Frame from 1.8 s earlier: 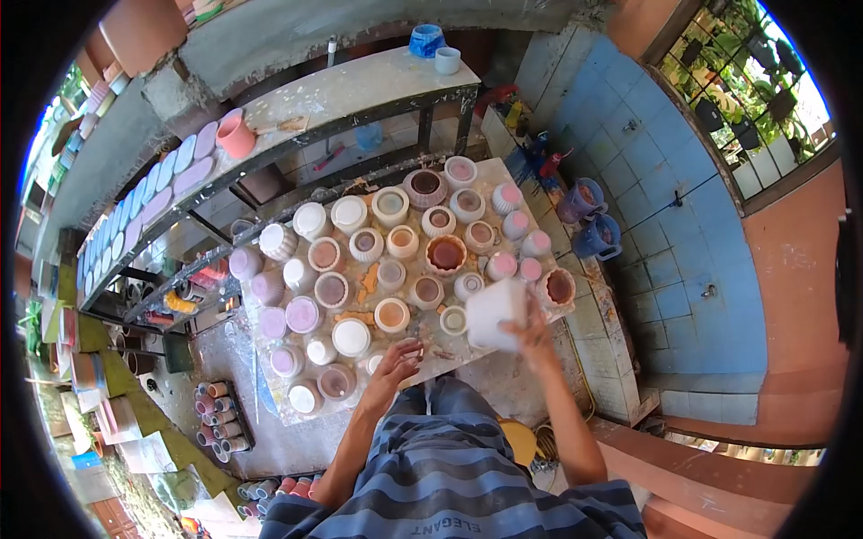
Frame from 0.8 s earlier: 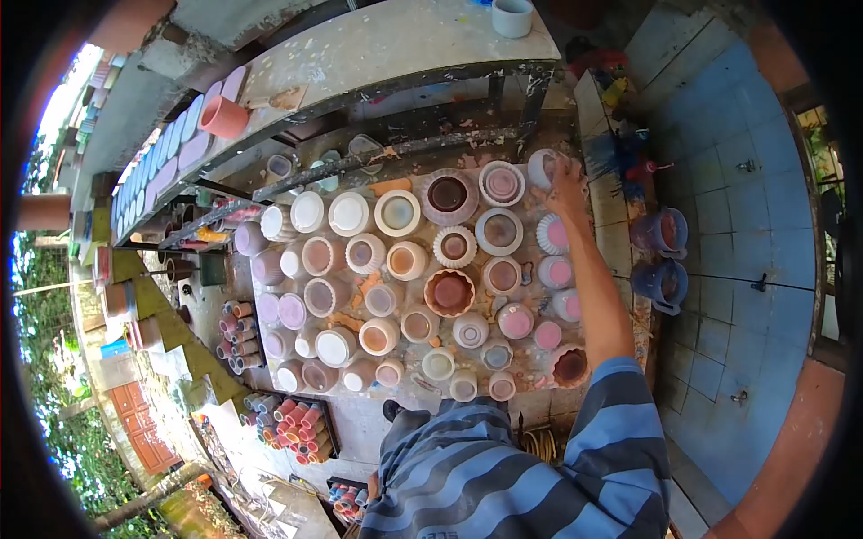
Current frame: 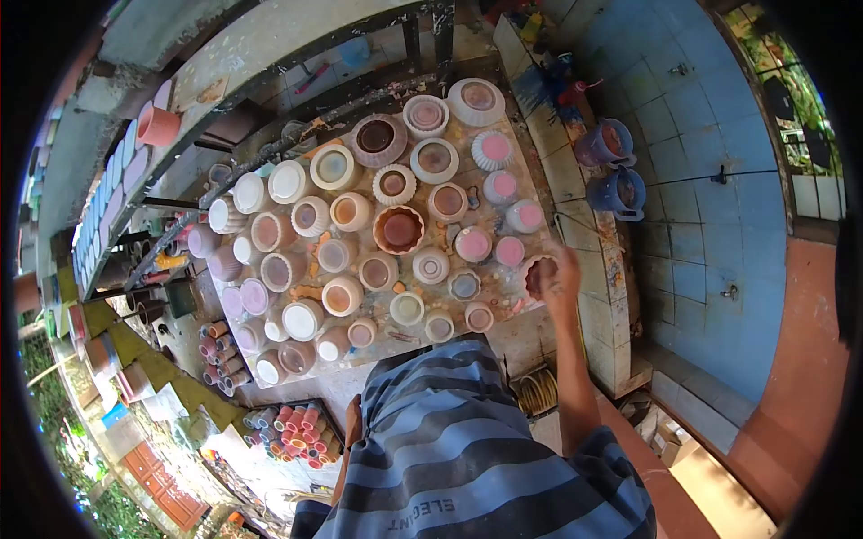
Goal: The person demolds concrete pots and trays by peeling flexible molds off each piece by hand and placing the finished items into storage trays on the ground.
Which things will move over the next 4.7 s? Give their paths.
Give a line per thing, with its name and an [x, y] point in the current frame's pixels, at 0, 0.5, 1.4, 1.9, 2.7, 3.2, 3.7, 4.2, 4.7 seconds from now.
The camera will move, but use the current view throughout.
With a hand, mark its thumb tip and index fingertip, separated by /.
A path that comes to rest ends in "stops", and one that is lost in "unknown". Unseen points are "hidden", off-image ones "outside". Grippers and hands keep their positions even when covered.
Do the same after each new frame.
small whitish flexible pot mold: [472, 244] [467, 245] [314, 470] [320, 515] [363, 526] [359, 536] outside outside outside
pink concrete pot: [472, 244] [468, 247] [302, 463] [306, 510] [349, 522] [351, 536] outside outside outside
small metal scraping knife: hidden hidden [396, 342] [353, 410] [315, 519] outside [313, 536] outside outside
left hand: [362, 405]/[364, 402] [337, 398]/[339, 393] [301, 480]/[303, 447] [310, 527]/[302, 495] outside/[344, 507] outside/[342, 518] outside/[330, 532] outside/[325, 534] outside/[321, 536]
right hand: [545, 262]/[550, 241] [465, 263]/[469, 227] [404, 350]/[401, 338] [350, 407]/[348, 400] [315, 519]/[307, 509] outside/[334, 536] [321, 538]/[315, 536] outside outside

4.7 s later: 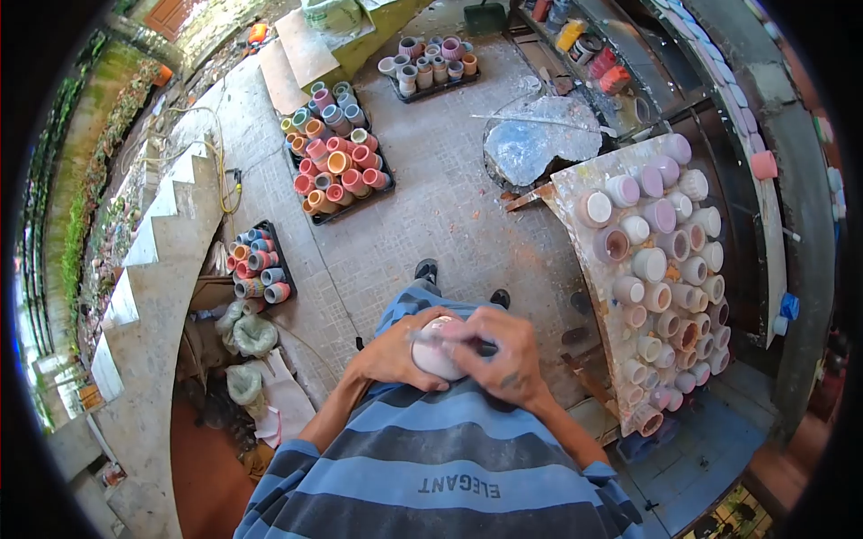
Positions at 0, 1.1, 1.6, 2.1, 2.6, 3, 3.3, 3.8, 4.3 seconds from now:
small whitish flexible pot mold: [436, 353] [443, 338] [437, 336] [412, 312] [402, 339] [404, 347] [402, 345] [405, 337] [410, 337]
pink concrete pot: [450, 336] [456, 329] [452, 327] [420, 303] [413, 329] [417, 341] [416, 338] [418, 332] [423, 330]
small metal scraping knife: [433, 340] [444, 292] [437, 294] [468, 261] [419, 327] [413, 326] [400, 329] [413, 326] [414, 293]
left hand: [442, 393]/[462, 331] [450, 374]/[452, 310] [449, 373]/[442, 304] [438, 350]/[404, 280] [418, 376]/[410, 303] [417, 382]/[420, 311] [416, 380]/[418, 312] stops
right hand: [454, 344]/[454, 332] [458, 305]/[464, 300] [456, 306]/[460, 302] [481, 278]/[481, 267] [432, 331]/[438, 317] [419, 330]/[417, 324] [419, 322]/[418, 323] [427, 317]/[426, 315] [429, 302]/[429, 296]

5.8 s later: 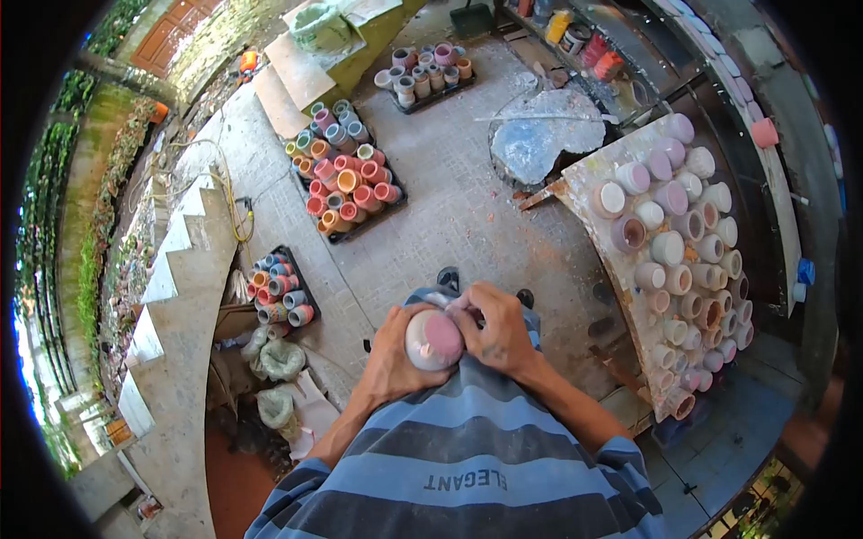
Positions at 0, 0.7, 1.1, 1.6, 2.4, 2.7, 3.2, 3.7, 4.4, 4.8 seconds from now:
small whitish flexible pot mold: [431, 342] [427, 305] [429, 287] [445, 298] [446, 297] [445, 294] [442, 290] [452, 304] [445, 317] [445, 321]
pink concrete pot: [440, 336] [431, 296] [435, 280] [451, 291] [452, 289] [451, 286] [448, 287] [461, 301] [456, 307] [457, 309]
small metal scraping knife: [454, 305] [450, 270] [444, 289] [453, 270] [455, 272] [452, 270] [453, 283] [457, 294] [458, 288] [463, 294]
left hand: [451, 366]/[433, 312] [455, 324]/[420, 273] [454, 302]/[426, 266] [461, 318]/[440, 276] [462, 318]/[443, 274] [462, 313]/[443, 269] [454, 318]/[450, 277] [453, 327]/[464, 281] [453, 350]/[456, 293] [453, 352]/[453, 298]
right hand: [450, 310]/[460, 306] [464, 279]/[461, 271] [451, 295]/[447, 291] [455, 273]/[459, 271] [457, 276]/[461, 273] [457, 274]/[458, 270] [467, 287]/[459, 282] [472, 301]/[464, 290] [476, 298]/[475, 291] [479, 302]/[473, 295]

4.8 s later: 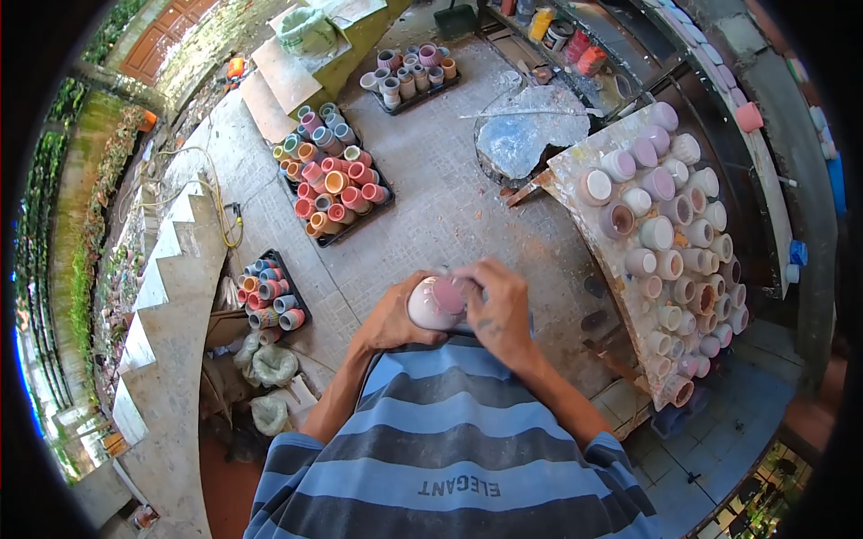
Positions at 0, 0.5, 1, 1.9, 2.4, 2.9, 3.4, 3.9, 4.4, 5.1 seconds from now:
small whitish flexible pot mold: [434, 306] [426, 308] [435, 317] [443, 313] [457, 293] [455, 286] [521, 283] [620, 331] [649, 397] [583, 396]
pink concrete pot: [446, 294] [432, 290] [443, 308] [452, 303] [465, 288] [464, 279] [519, 273] [622, 321] [656, 376] [587, 370]
small metal scraping knife: [452, 275] [450, 271] [441, 302] [489, 304] [473, 277] [478, 300] [607, 340] [646, 325] hidden hidden
left hand: [443, 337]/[442, 284] [414, 331]/[439, 279] [444, 351]/[456, 297] [440, 348]/[464, 300] [474, 318]/[456, 263] [476, 309]/[453, 260] [527, 304]/[523, 253] [614, 354]/[623, 315] [644, 392]/[643, 364] [590, 391]/[600, 371]
right hand: [467, 283]/[461, 276] [469, 272]/[462, 266] [460, 304]/[448, 293] [504, 308]/[490, 304] [495, 286]/[490, 276] [501, 304]/[495, 296] [603, 336]/[607, 330] [642, 324]/[637, 327] [660, 394]/[667, 381] [604, 367]/[606, 358]

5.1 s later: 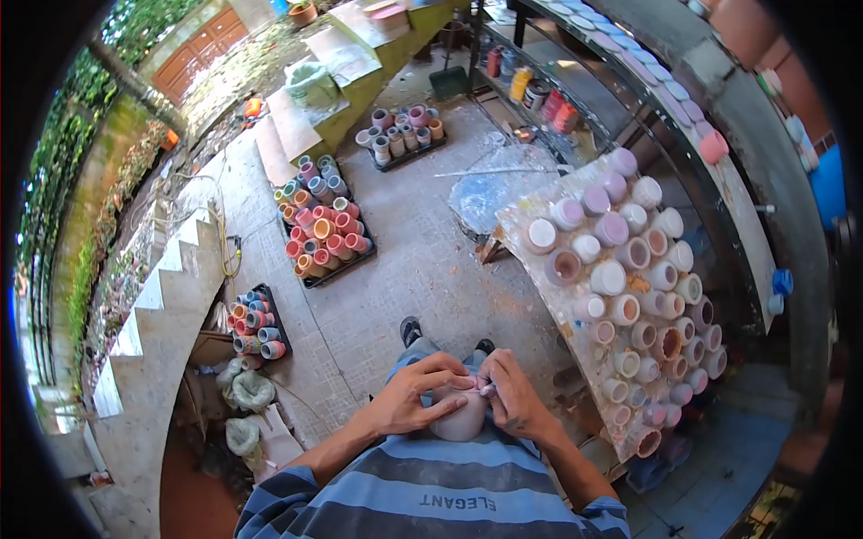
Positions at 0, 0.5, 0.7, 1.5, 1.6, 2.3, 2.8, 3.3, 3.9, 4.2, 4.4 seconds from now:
small whitish flexible pot mold: [457, 411] [349, 370] [321, 352] [284, 391] [288, 389] [316, 330] [305, 280] [271, 271] [290, 258] [300, 238] [299, 223]
pink concrete pot: [462, 387] [345, 348] [315, 326] [287, 358] [291, 357] [320, 305] [309, 260] [270, 246] [290, 236] [301, 218] [302, 210]
left hand: [461, 405]/[473, 387] [343, 355]/[345, 350] [312, 342]/[313, 335] [252, 388]/[253, 386] [259, 390]/[259, 382] [310, 333]/[306, 319] [312, 285]/[310, 260] [282, 261]/[263, 243] [290, 246]/[279, 234] [297, 233]/[288, 220] [298, 222]/[291, 209]
right hand: [489, 389]/[486, 378] [364, 346]/[361, 329] [331, 342]/[321, 324] [317, 390]/[320, 386] [322, 384]/[323, 380] [327, 342]/[349, 319] [294, 284]/[292, 275] [289, 251]/[274, 238] [303, 231]/[311, 230] [317, 230]/[314, 222] [305, 248]/[303, 236]

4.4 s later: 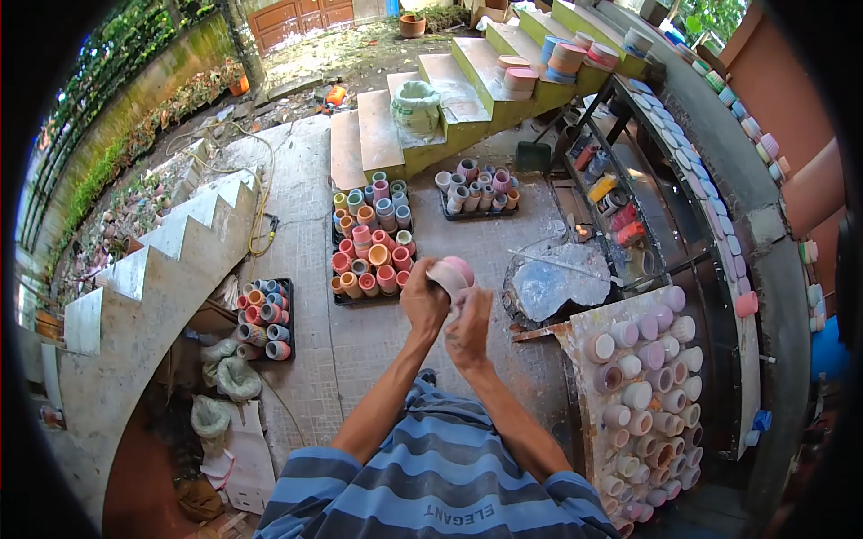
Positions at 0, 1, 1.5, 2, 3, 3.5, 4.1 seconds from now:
small whitish flexible pot mold: [448, 282] [475, 342] [469, 262] [482, 227] [423, 212] [471, 207] [455, 163]
pink concrete pot: [457, 271] [466, 356] [486, 268] [527, 193] [464, 126] [437, 165] [430, 151]
left hand: [439, 276]/[438, 260] [466, 336]/[466, 329] [461, 251]/[454, 252] [468, 211]/[463, 213] [415, 207]/[415, 214] [459, 207]/[460, 219] [443, 166]/[444, 173]
right hand: [452, 313]/[458, 302] [469, 351]/[464, 344] [481, 282]/[471, 291] [520, 231]/[520, 208] [469, 151]/[471, 139] [445, 178]/[441, 168] [445, 171]/[447, 178]

